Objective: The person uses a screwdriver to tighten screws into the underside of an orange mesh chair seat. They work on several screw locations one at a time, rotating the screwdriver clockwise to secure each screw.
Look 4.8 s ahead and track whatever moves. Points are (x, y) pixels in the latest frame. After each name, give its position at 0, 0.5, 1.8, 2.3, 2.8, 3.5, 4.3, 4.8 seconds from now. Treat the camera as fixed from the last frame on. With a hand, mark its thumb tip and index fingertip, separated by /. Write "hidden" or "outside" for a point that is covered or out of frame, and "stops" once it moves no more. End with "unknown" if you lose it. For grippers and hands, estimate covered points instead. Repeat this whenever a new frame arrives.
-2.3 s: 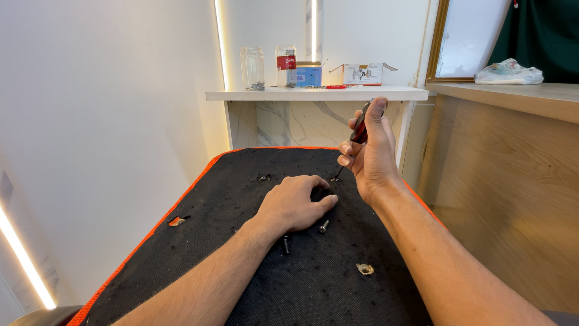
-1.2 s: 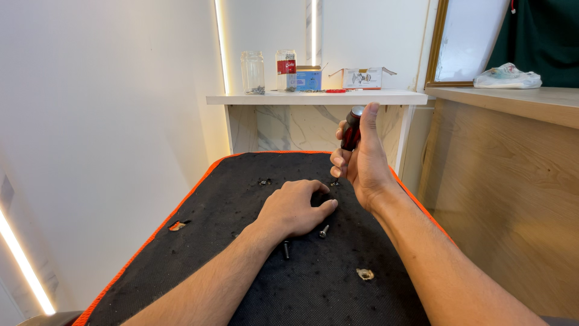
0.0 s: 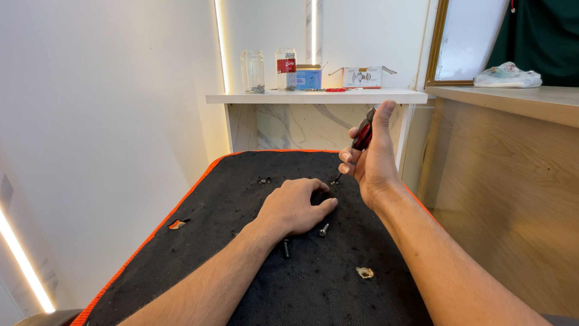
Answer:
red and black screwdriver: (359, 143) (364, 140) (365, 141) (368, 142) (378, 139) (373, 137) (361, 145) (368, 146)
right hand: (398, 104)/(360, 132) (352, 127)/(366, 132) (357, 137)/(365, 130) (366, 134)/(347, 148) (375, 135)/(358, 137) (372, 119)/(375, 121) (400, 107)/(367, 127) (415, 109)/(375, 124)

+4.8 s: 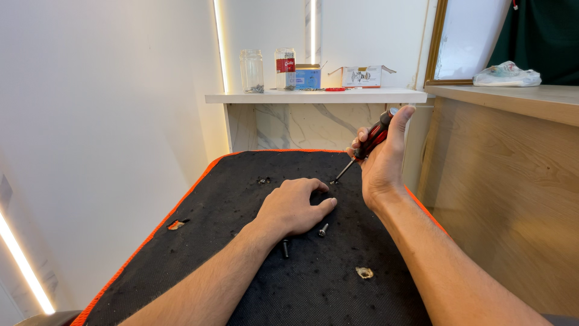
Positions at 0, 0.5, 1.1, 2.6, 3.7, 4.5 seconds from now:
red and black screwdriver: (367, 146) (365, 144) (359, 146) (350, 144) (357, 145) (346, 158)
right hand: (415, 109)/(375, 123) (413, 115)/(371, 124) (407, 111)/(367, 132) (372, 108)/(343, 140) (395, 104)/(355, 125) (390, 113)/(351, 138)

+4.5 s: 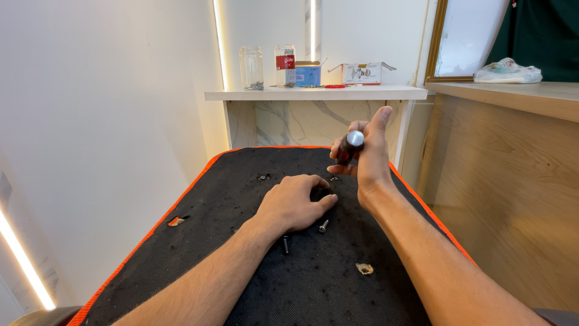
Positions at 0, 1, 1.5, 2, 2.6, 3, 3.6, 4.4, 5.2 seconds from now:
red and black screwdriver: (346, 155) (385, 184) (380, 182) (356, 198) (344, 186) (327, 166) (358, 112) (348, 117) (408, 158)
left hand: (334, 201)/(324, 189) (330, 202)/(324, 188) (331, 203)/(322, 190) (349, 200)/(330, 176) (342, 204)/(348, 183) (325, 162)/(299, 134) (339, 198)/(319, 180) (339, 198)/(320, 182) (341, 201)/(322, 185)
right hand: (390, 109)/(351, 135) (336, 187)/(348, 180) (331, 185)/(341, 193) (344, 150)/(350, 137) (358, 188)/(342, 164) (326, 178)/(326, 165) (351, 108)/(364, 71) (337, 107)/(350, 73) (414, 150)/(451, 138)

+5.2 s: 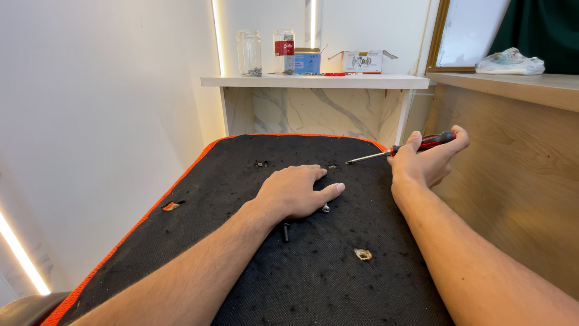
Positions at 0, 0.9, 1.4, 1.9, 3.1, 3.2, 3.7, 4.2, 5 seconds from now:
red and black screwdriver: (409, 148) (388, 131) (336, 115) (337, 115) (341, 117) (344, 117) (345, 133) (339, 143) (351, 114)
left hand: (340, 190)/(321, 174) (340, 189)/(322, 173) (338, 191)/(321, 174) (337, 192)/(321, 177) (335, 193)/(321, 179) (335, 194)/(321, 180) (332, 205)/(319, 190) (331, 208)/(320, 197) (333, 189)/(321, 178)
right hand: (415, 139)/(454, 128) (392, 120)/(426, 94) (346, 61)/(341, 86) (356, 66)/(335, 96) (367, 68)/(342, 102) (376, 67)/(343, 102) (372, 85)/(343, 115) (366, 100)/(335, 119) (388, 65)/(347, 93)

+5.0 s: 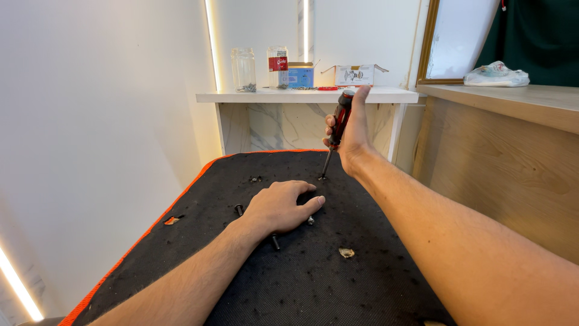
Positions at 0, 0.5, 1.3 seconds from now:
red and black screwdriver: (337, 131) (329, 133) (364, 158)
left hand: (322, 201)/(311, 190) (317, 200)/(306, 188) (310, 214)/(304, 211)
right hand: (367, 88)/(333, 112) (342, 91)/(326, 116) (363, 143)/(364, 166)

